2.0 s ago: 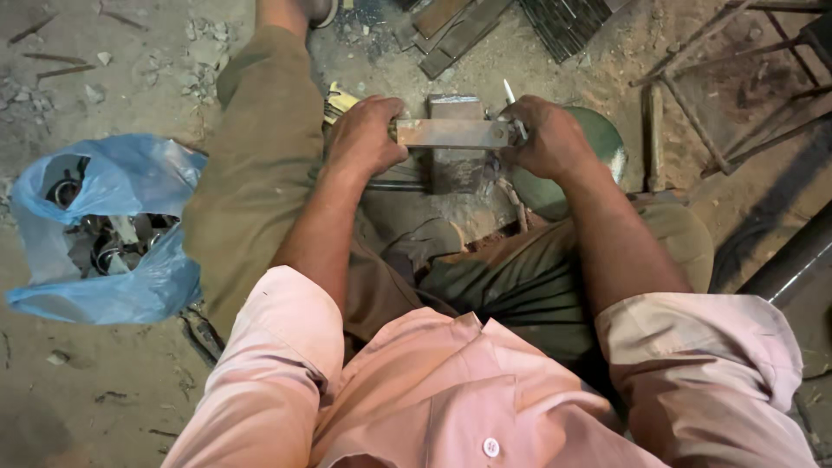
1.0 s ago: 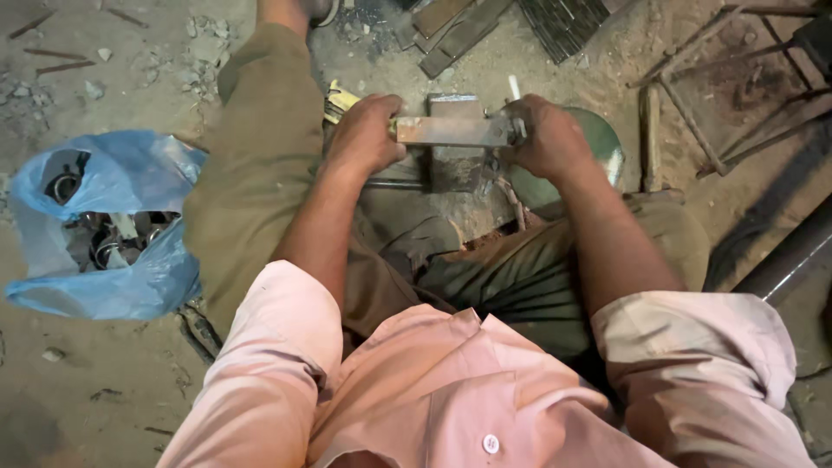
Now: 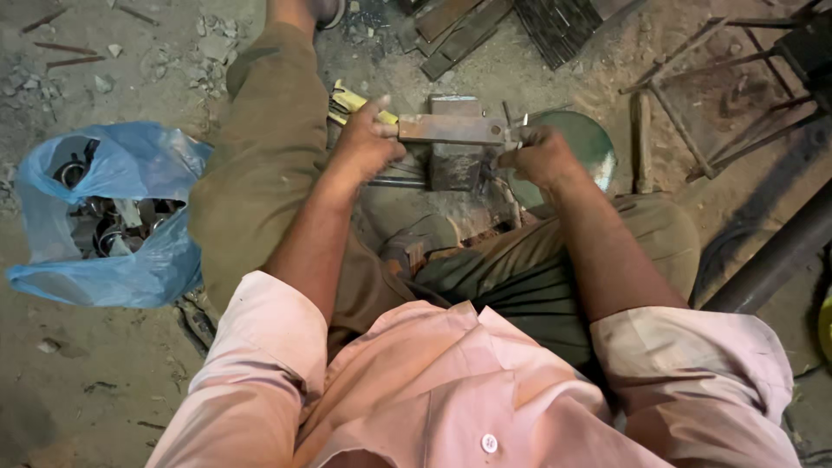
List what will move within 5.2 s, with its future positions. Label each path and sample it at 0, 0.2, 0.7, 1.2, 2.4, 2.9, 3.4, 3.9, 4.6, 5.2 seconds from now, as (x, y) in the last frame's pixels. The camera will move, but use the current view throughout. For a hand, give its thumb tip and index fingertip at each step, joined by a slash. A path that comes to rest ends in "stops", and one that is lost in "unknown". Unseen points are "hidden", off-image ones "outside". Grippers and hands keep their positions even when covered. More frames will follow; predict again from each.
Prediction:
white chalk stick: (523, 131) (522, 128) (523, 127) (513, 94) (517, 118) (514, 121) (505, 114) (497, 125) (514, 116) (506, 127)
left hand: (403, 151)/(388, 96) (401, 152)/(388, 98) (406, 152)/(391, 96) (413, 140)/(416, 119) (468, 149)/(477, 124) (466, 151)/(477, 126) (459, 142)/(480, 125) (466, 149)/(479, 123) stops
right hand: (500, 160)/(501, 147) (500, 158)/(499, 147) (501, 159)/(509, 139) (505, 149)/(505, 110) (506, 119)/(503, 124) (505, 122)/(504, 130) (495, 124)/(505, 116) (492, 130)/(490, 120) (500, 122)/(507, 130) (495, 127)/(493, 120)

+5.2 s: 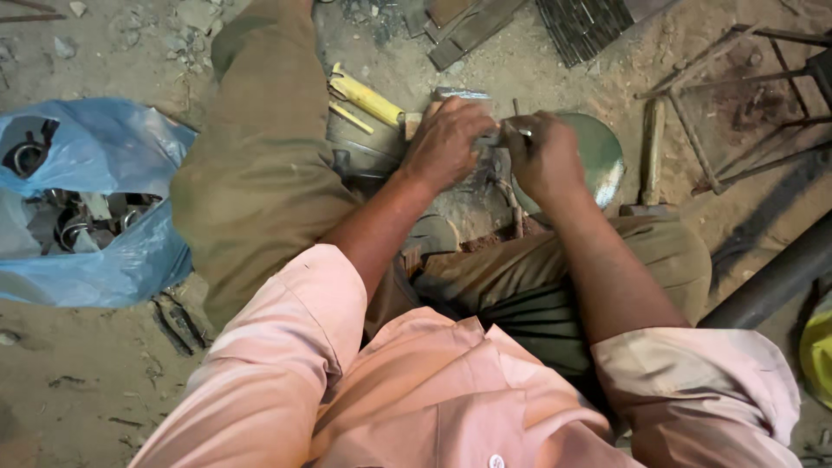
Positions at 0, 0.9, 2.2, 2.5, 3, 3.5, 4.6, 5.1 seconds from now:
flat metal template strip with holes: (458, 129) (459, 25) (351, 91) (364, 93) (386, 108) (401, 119) (443, 130) (457, 141)
white chalk stick: (523, 133) (574, 80) (690, 15) hidden hidden hidden (570, 81) (562, 107)
rusty orange metal strip: (449, 127) (471, 124) hidden hidden hidden outside outside outside
grey-brown metal strip: hidden hidden hidden hidden hidden hidden (481, 124) (457, 150)
left hand: (476, 151)/(493, 127) (471, 59)/(458, 7) (357, 114)/(347, 79) (367, 117)/(358, 83) (389, 135)/(379, 105) (414, 146)/(396, 113) (457, 143)/(466, 116) (415, 140)/(435, 125)
right hand: (511, 131)/(509, 124) (535, 118)/(558, 92) outside/(678, 24) outside outside outside (534, 102)/(551, 82) (494, 167)/(501, 134)

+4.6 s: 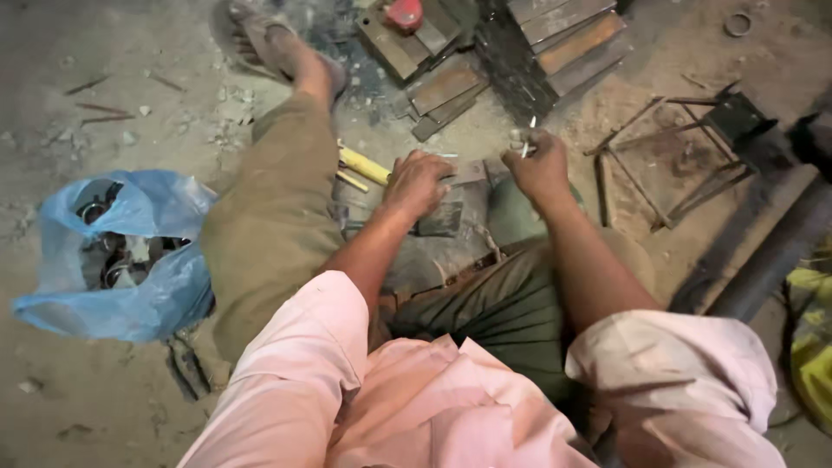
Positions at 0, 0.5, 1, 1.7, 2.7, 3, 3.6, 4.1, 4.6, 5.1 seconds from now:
flat metal template strip with holes: (435, 179) (448, 189) stops
white chalk stick: (529, 137) (527, 157) (526, 176) (506, 171) (514, 202) (515, 196) (519, 184) (521, 174) (502, 170) (501, 169)
grey-brown metal strip: (465, 173) (449, 197) (449, 197) hidden hidden hidden hidden hidden hidden hidden
left hand: (448, 189)/(453, 168) (414, 190)/(430, 178) (414, 193)/(417, 152) (413, 193)/(411, 158) (405, 198)/(395, 157) (403, 199)/(391, 160) (404, 202)/(390, 162) (403, 198)/(397, 156) (404, 193)/(406, 165) (406, 194)/(408, 162)
right hand: (504, 153)/(515, 139) (480, 208)/(483, 183) (509, 215)/(517, 181) (497, 212)/(500, 176) (492, 214)/(498, 201) (495, 208)/(507, 206) (493, 207)/(497, 202) (494, 209)/(506, 188) (493, 207)/(499, 175) (496, 205)/(496, 174)

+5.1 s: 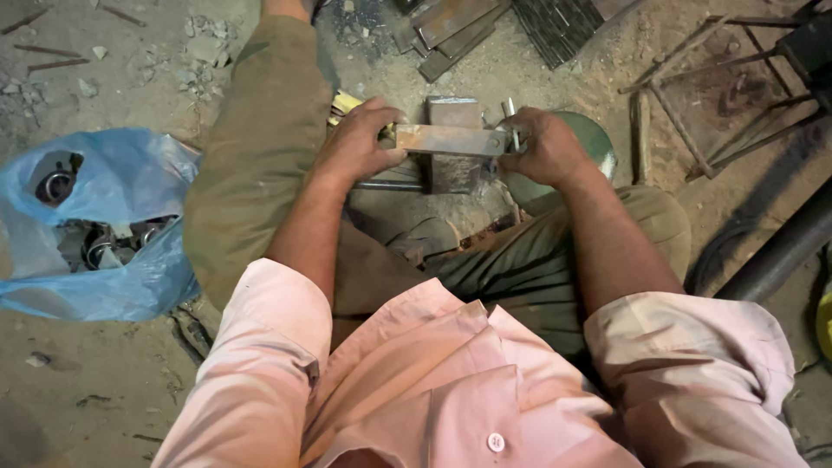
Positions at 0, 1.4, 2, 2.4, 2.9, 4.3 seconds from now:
white chalk stick: (512, 121) (524, 135) (519, 140) (520, 138) (532, 127) (517, 133)
left hand: (400, 154)/(401, 116) (412, 153)/(399, 95) (401, 153)/(384, 106) (402, 157)/(383, 104) (409, 152)/(391, 98) (472, 159)/(477, 130)
right hand: (505, 165)/(506, 127) (501, 169)/(515, 135) (497, 167)/(503, 160) (499, 168)/(507, 152) (505, 162)/(521, 131) (507, 138)/(508, 140)

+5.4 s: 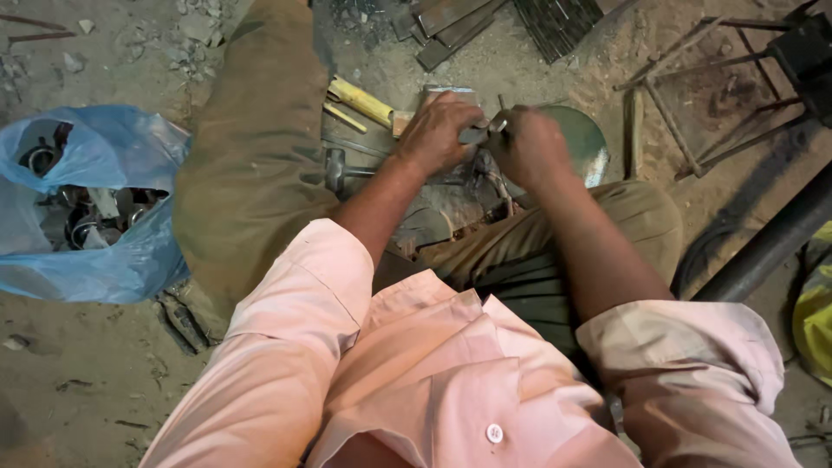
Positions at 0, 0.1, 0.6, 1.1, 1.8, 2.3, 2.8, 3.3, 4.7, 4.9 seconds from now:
flat metal template strip with holes: (449, 130) (449, 130) (451, 130) (452, 129) (453, 126) (471, 98) (441, 71) (467, 112) (362, 119) (370, 120)
white chalk stick: (499, 127) (498, 132) (507, 132) (506, 119) (531, 115) (590, 98) (570, 107) (570, 105) (497, 49) hidden
grey-brown metal strip: (437, 129) (438, 129) (439, 129) (440, 127) (444, 128) (464, 128) (464, 128) (473, 117) (468, 25) outside
left hand: (468, 144)/(480, 116) (468, 145)/(480, 117) (473, 150)/(479, 120) (471, 147)/(482, 116) (471, 148)/(482, 114) (465, 119)/(467, 83) (436, 91)/(435, 63) (459, 136)/(467, 105) (367, 139)/(352, 115) (371, 143)/(359, 119)
right hand: (493, 135)/(497, 126) (495, 138)/(493, 129) (500, 137)/(500, 128) (495, 131)/(505, 126) (523, 123)/(521, 114) (574, 94)/(568, 89) (548, 108)/(552, 98) (556, 111)/(550, 102) (487, 70)/(488, 55) (577, 21)/(594, 27)

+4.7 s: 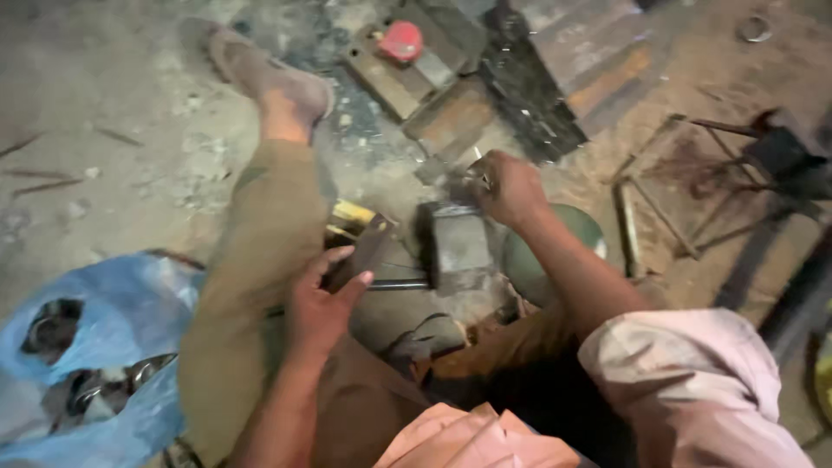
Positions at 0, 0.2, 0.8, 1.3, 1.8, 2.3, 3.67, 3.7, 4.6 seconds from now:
flat metal template strip with holes: (361, 256) (369, 255) (375, 250) (381, 237) (434, 271) (456, 261) (448, 247) (447, 246) (453, 250)
white chalk stick: (482, 166) hidden hidden hidden hidden (500, 209) (505, 218) stops
grey-brown metal strip: (458, 175) (574, 139) (625, 94) (643, 138) (643, 138) (643, 138) (643, 138) (643, 138) hidden
dark brown metal strip: hidden hidden hidden (497, 224) (479, 252) (463, 267) (449, 254) (448, 253) hidden
left hand: (368, 276)/(351, 252) (372, 278)/(358, 254) (381, 274)/(366, 253) (385, 262)/(370, 240) (446, 277)/(439, 252) (448, 292)/(448, 263) (399, 273)/(390, 236) (399, 273)/(389, 237) (435, 271)/(441, 233)
right hand: (475, 186)/(475, 171) (554, 139)/(571, 143) (611, 102)/(610, 115) (514, 226)/(511, 231) (487, 271)/(492, 277) (505, 257)/(494, 216) stops

